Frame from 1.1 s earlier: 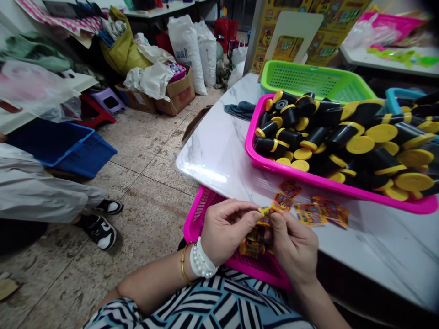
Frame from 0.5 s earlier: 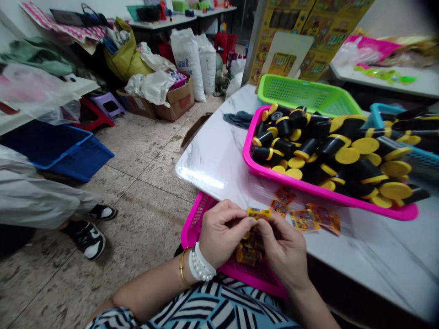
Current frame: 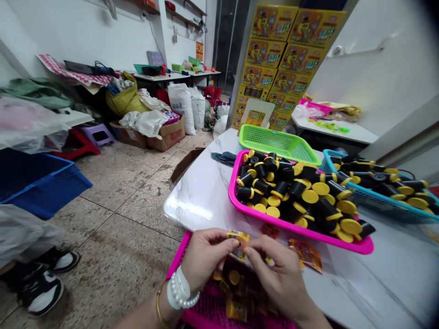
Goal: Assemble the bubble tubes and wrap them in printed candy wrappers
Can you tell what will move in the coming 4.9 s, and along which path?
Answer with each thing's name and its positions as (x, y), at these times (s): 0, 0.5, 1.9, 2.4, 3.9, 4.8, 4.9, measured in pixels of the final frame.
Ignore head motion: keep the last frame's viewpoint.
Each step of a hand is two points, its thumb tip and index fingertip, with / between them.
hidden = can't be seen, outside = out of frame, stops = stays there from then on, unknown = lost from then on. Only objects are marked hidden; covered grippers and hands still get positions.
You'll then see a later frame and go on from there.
yellow-orange printed candy wrapper: (238, 241) (227, 215) (323, 141) (323, 143) (319, 148) (325, 161) (334, 157)
black bubble tube with yellow cap: hidden hidden (345, 150) (346, 151) (324, 150) (327, 162) (335, 159)
left hand: (240, 241)/(240, 243) (223, 216)/(222, 220) (325, 132)/(312, 142) (325, 134)/(311, 144) (327, 154)/(325, 147) (340, 139)/(320, 160) (342, 142)/(326, 160)
right hand: (252, 248)/(249, 254) (251, 197)/(253, 189) (347, 155)/(357, 142) (351, 153)/(354, 144) (327, 155)/(326, 152) (334, 167)/(339, 154) (338, 166)/(347, 160)

